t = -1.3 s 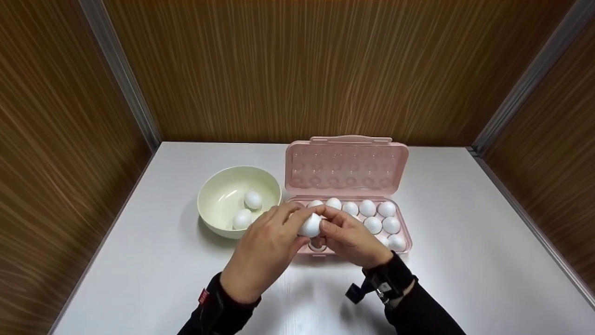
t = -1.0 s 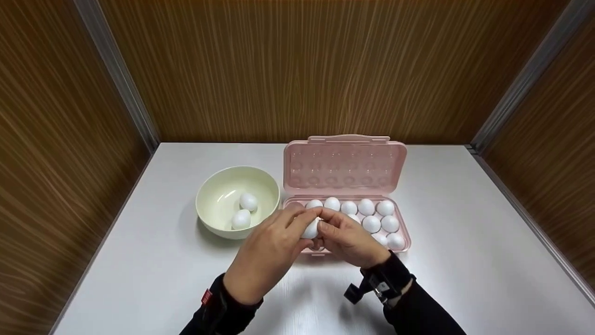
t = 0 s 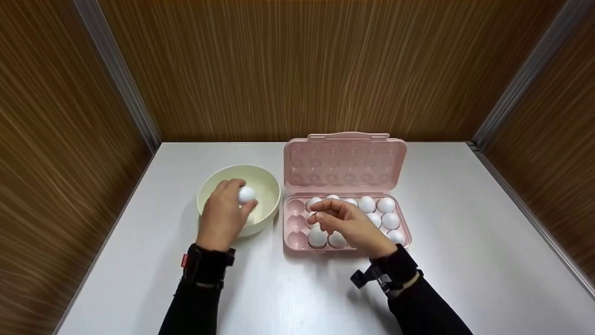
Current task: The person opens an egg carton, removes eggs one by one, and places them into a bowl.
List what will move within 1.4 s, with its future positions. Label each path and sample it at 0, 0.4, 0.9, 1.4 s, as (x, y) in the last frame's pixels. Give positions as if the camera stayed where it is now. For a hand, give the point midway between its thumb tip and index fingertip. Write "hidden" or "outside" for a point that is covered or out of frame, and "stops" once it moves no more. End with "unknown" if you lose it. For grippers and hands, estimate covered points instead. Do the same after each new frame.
white egg: (245, 195) (235, 207) hidden hidden
left hand: (257, 192) (247, 205) (245, 218) (246, 220)
right hand: (319, 211) (323, 218) (320, 230) (321, 235)

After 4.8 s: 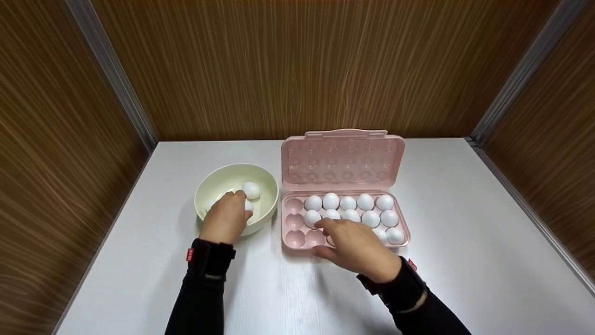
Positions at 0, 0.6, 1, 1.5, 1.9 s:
white egg: (312, 219) (312, 219) (310, 218) (311, 219) (315, 197)
left hand: (254, 206) (252, 212) (254, 213) (255, 214) (276, 194)
right hand: (321, 237) (321, 222) (314, 215) (317, 215) (320, 192)

